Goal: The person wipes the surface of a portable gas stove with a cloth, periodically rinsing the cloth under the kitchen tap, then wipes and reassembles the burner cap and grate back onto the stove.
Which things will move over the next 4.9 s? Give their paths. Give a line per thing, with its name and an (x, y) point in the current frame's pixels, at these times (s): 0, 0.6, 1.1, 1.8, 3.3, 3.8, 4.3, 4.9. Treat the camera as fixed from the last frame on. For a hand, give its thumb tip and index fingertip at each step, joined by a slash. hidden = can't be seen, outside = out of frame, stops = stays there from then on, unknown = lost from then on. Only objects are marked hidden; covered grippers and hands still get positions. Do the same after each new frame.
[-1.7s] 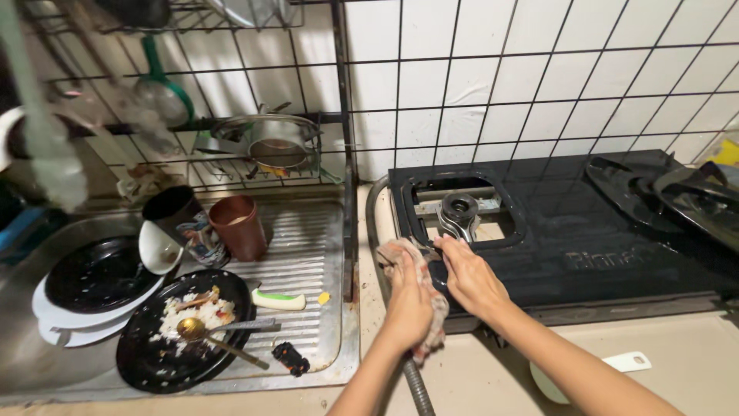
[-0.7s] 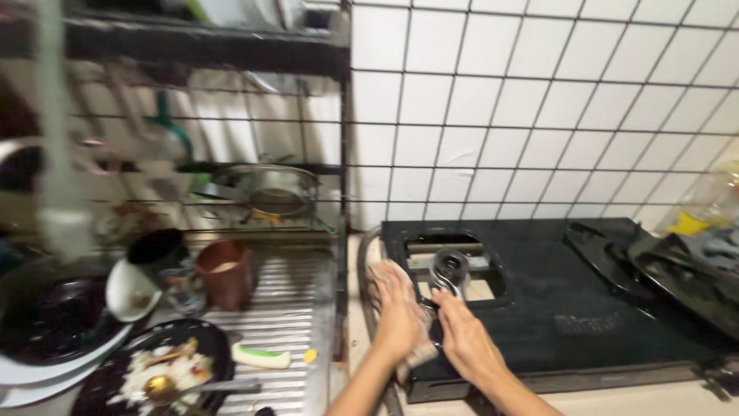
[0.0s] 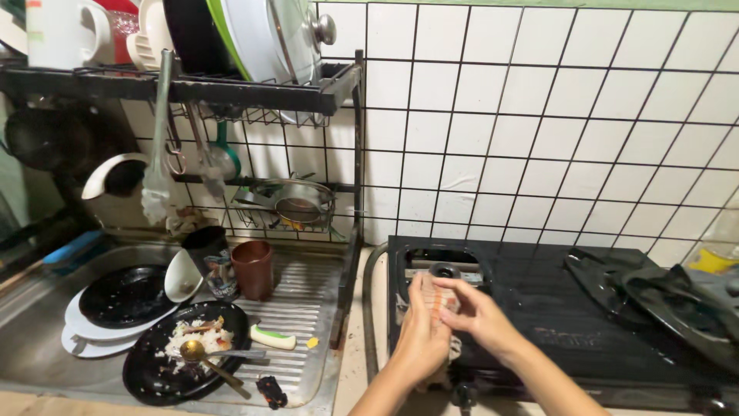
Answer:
checkered cloth: (432, 310) (468, 345) (432, 309) (488, 335) (531, 341) (506, 337) (440, 322) (416, 323)
left hand: (443, 319)/(417, 274) (408, 313)/(390, 285) (404, 319)/(376, 291) (405, 330)/(385, 278) (409, 326)/(389, 293) (402, 322)/(381, 291) (400, 323)/(374, 296) (381, 346)/(349, 308)
right hand: (442, 314)/(435, 287) (441, 324)/(448, 290) (438, 334)/(418, 316) (495, 344)/(461, 316) (531, 345)/(498, 314) (525, 347)/(480, 319) (431, 317)/(401, 291) (406, 310)/(377, 292)

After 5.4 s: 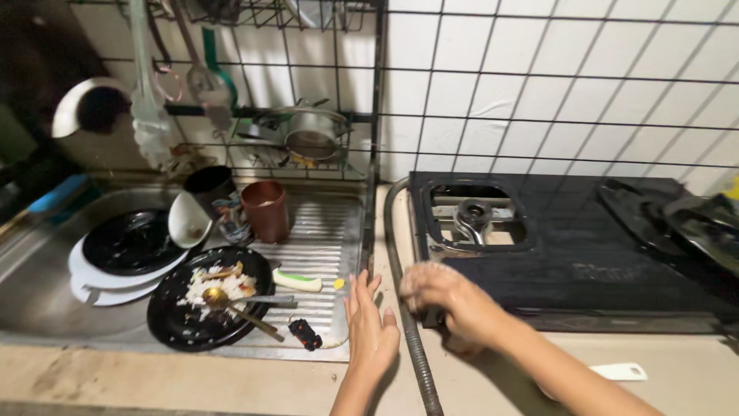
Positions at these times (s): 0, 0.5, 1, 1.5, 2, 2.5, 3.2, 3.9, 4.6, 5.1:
checkered cloth: (439, 303) (515, 302) (396, 324) (85, 317) (61, 245) (103, 226) (127, 247) (140, 216) (150, 221) (135, 225)
left hand: (387, 311)/(363, 270) (391, 324)/(375, 285) (354, 344)/(323, 299) (47, 312)/(65, 302) (45, 228)/(33, 229) (101, 223)/(84, 221) (130, 211)/(123, 204) (130, 191)/(162, 196) (142, 199)/(160, 208) (134, 208)/(142, 202)
right hand: (452, 311)/(422, 307) (526, 291)/(497, 278) (392, 282)/(374, 276) (96, 280)/(86, 260) (77, 207)/(73, 202) (167, 183)/(159, 151) (130, 214)/(123, 205) (112, 202)/(108, 194) (117, 191)/(133, 200) (135, 199)/(133, 190)

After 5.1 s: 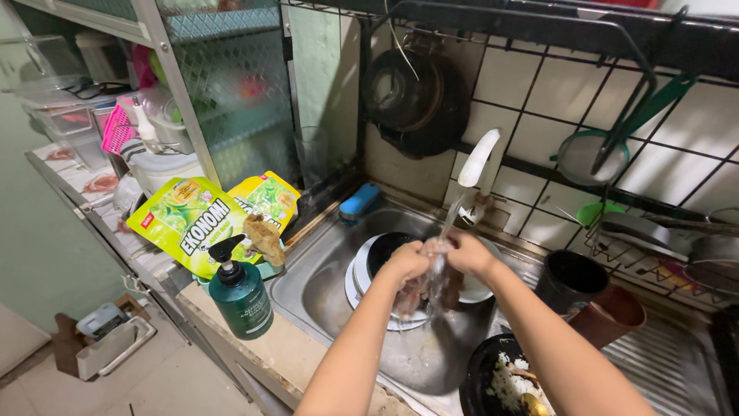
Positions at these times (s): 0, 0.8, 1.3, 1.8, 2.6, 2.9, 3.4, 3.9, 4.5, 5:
checkered cloth: (427, 277) (430, 280) (436, 307) (424, 299) (430, 285) (431, 294) (429, 296) (422, 298) (417, 284) (419, 292)
left hand: (433, 260)/(435, 252) (422, 261)/(431, 273) (428, 270)/(438, 278) (420, 252)/(437, 261) (420, 268)/(425, 270) (425, 273)/(431, 277) (413, 264)/(406, 267) (417, 269)/(418, 271) (408, 271)/(416, 273) (434, 301)/(428, 298)
right hand: (442, 255)/(436, 240) (426, 260)/(419, 258) (444, 260)/(446, 275) (428, 270)/(428, 261) (438, 259)/(430, 255) (434, 275)/(433, 274) (424, 271)/(419, 276) (421, 275)/(439, 269) (425, 254)/(416, 262) (417, 267)/(413, 264)

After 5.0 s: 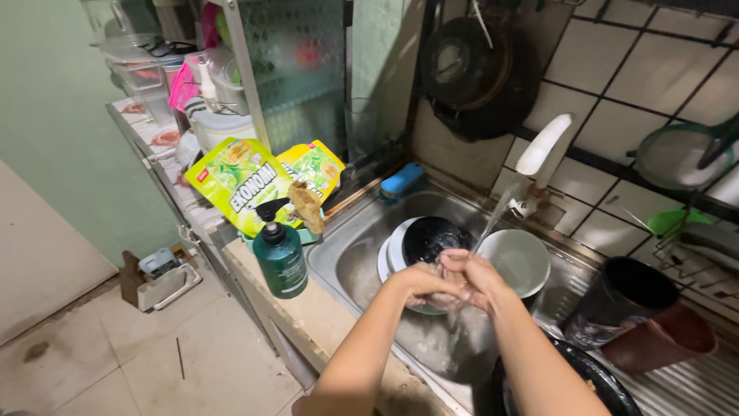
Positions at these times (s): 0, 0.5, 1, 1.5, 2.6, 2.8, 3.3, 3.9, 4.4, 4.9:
checkered cloth: (448, 283) (452, 308) (411, 282) (420, 268) outside outside hidden outside outside outside
left hand: (464, 294)/(457, 291) (449, 325)/(442, 320) (389, 289)/(395, 261) (397, 282)/(397, 248) outside outside unknown
right hand: (448, 258)/(444, 254) (442, 277)/(445, 296) (483, 248)/(481, 246) (517, 214)/(529, 194) outside outside unknown

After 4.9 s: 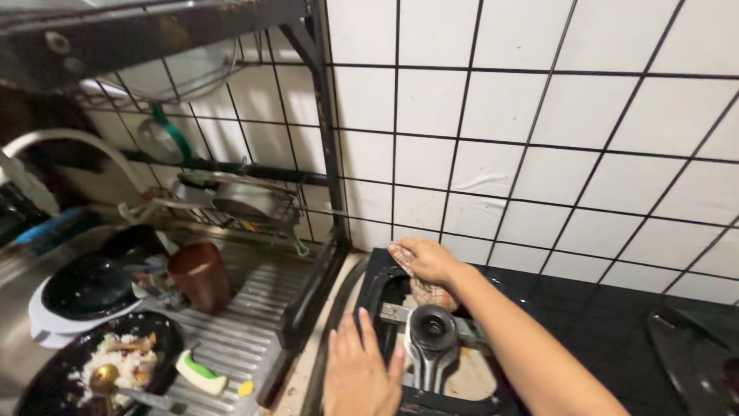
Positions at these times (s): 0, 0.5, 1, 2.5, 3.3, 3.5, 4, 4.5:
checkered cloth: (423, 281) (534, 298) (477, 288) (435, 287) (566, 292) (563, 303) (643, 293) (556, 302)
left hand: (400, 350)/(359, 308) (396, 346)/(357, 308) (394, 345)/(357, 307) (399, 344)/(357, 309) (389, 345)/(354, 308) (393, 346)/(357, 306) outside/(551, 359) outside/(552, 359)
right hand: (399, 256)/(396, 247) (516, 280)/(500, 261) (475, 257)/(466, 258) (407, 266)/(392, 248) (568, 294)/(565, 282) (534, 282)/(541, 281) (551, 274)/(554, 279) (534, 276)/(532, 287)

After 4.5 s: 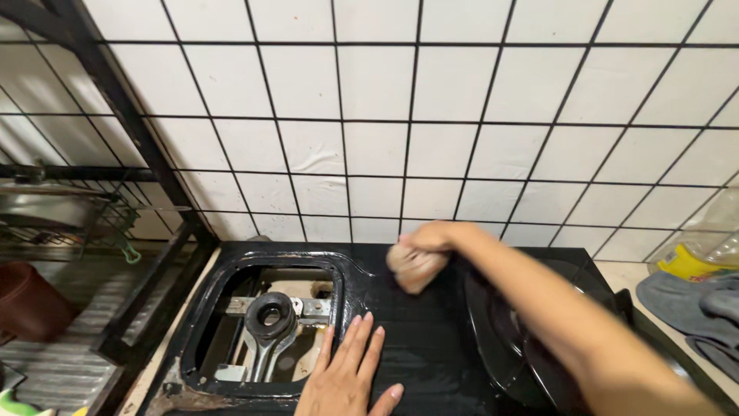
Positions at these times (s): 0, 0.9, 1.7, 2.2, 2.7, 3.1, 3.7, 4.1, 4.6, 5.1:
checkered cloth: (415, 265) (441, 258) (367, 274) (367, 377) (369, 309) (366, 379) outside outside (209, 338) outside
left hand: (399, 390)/(375, 329) (403, 389)/(380, 329) (402, 387)/(370, 329) (230, 385)/(196, 342) outside/(162, 375) outside/(166, 374) outside/(134, 370) outside/(132, 370) outside/(85, 381) (178, 407)/(174, 378)
right hand: (392, 244)/(396, 254) (429, 237)/(438, 248) (349, 248)/(351, 232) (349, 378)/(345, 334) (349, 304)/(357, 269) (342, 363)/(352, 321) outside/(319, 370) outside/(166, 390) (183, 338)/(200, 299) outside

